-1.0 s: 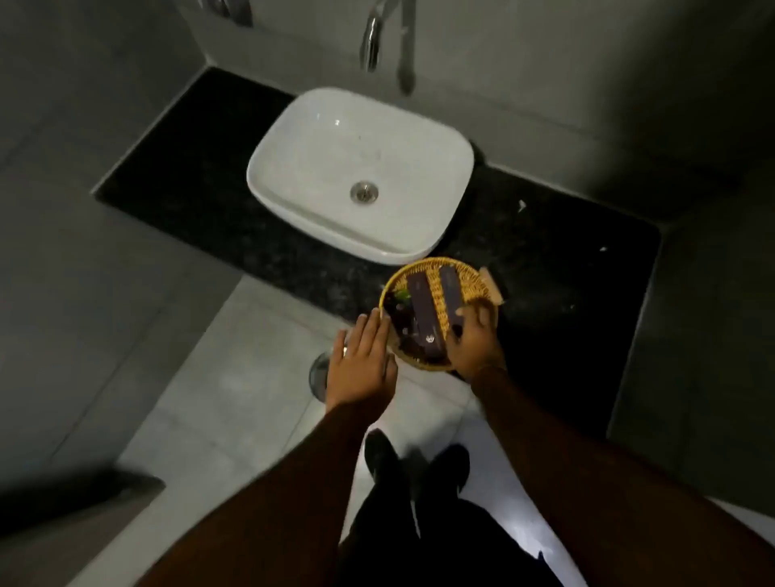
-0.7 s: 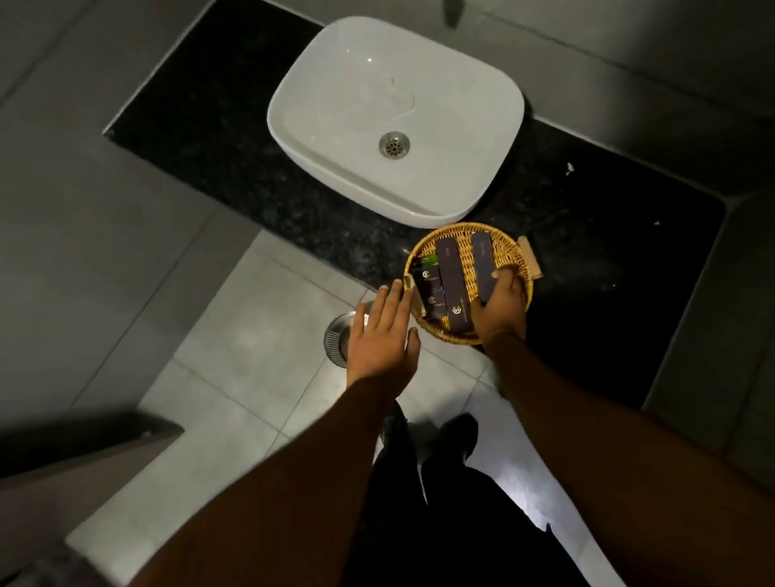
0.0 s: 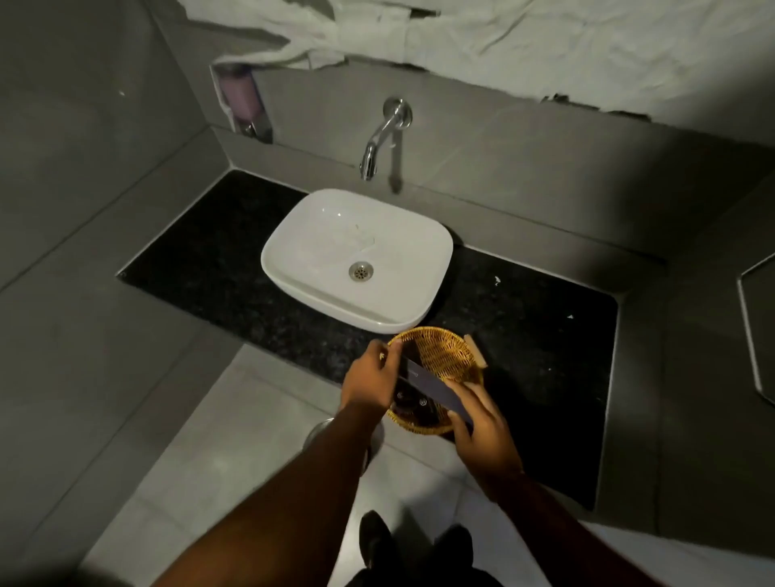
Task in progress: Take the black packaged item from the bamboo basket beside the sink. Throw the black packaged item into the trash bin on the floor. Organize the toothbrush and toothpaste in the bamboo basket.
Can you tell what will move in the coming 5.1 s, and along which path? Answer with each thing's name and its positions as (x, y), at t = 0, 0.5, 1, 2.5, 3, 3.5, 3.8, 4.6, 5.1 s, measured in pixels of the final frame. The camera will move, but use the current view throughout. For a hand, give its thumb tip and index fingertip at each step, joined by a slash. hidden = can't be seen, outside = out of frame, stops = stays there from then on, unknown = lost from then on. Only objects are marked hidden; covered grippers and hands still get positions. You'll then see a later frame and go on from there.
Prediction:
long black cardboard package: (434, 389) (425, 384) (433, 351) (292, 390) (263, 457) hidden hidden hidden hidden
white toothbrush: hidden hidden hidden (420, 399) (422, 423) (448, 468) (431, 426) (454, 349) (486, 367)
small red and blue toothpaste tube: hidden hidden hidden (437, 425) (432, 446) (440, 485) (430, 448) (455, 401) (425, 381)
left hand: (401, 341)/(394, 362) (371, 340)/(392, 381) (448, 358)/(434, 374) (261, 410)/(263, 413) (301, 470)/(294, 463) (293, 490)/(279, 463) (288, 509)/(286, 467) (445, 401)/(452, 403) (423, 387)/(419, 382)
right hand: (454, 409)/(449, 382) (442, 413)/(437, 377) (456, 342)/(453, 335) (434, 402)/(437, 423) (422, 406)/(417, 432) (443, 455)/(437, 472) (428, 429)/(425, 445) (473, 362)/(457, 372) (483, 370)/(478, 379)

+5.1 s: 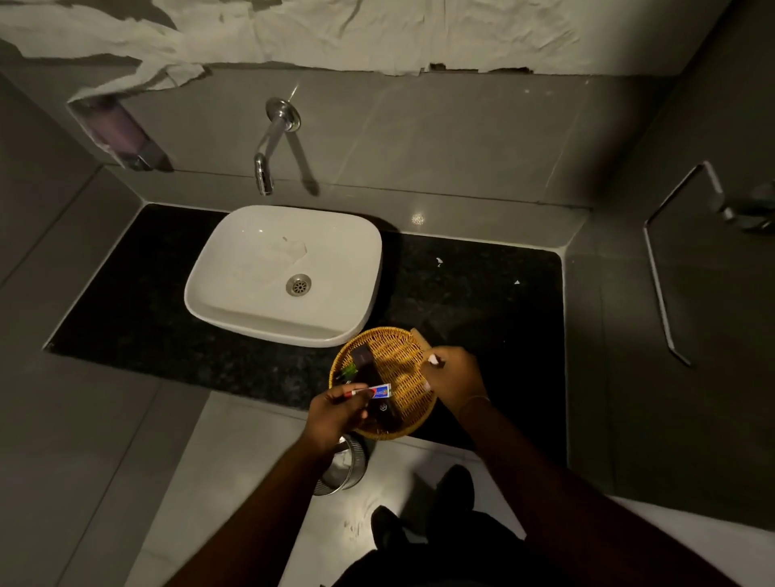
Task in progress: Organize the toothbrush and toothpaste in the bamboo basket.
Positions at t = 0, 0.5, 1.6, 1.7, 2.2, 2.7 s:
white toothbrush: (434, 361) (395, 386) stops
small red and blue toothpaste tube: (372, 392) (347, 405) (366, 391) (377, 388) (416, 371) (406, 369)
left hand: (369, 399)/(367, 393) (342, 412)/(344, 406) (359, 398)/(360, 392) (368, 393)/(370, 387) (375, 373)/(371, 360) (354, 391)/(366, 386)
right hand: (427, 367)/(425, 377) (378, 352)/(389, 353) (381, 347)/(386, 353) (378, 359)/(378, 374) (420, 388)/(421, 380) (414, 370)/(425, 373)

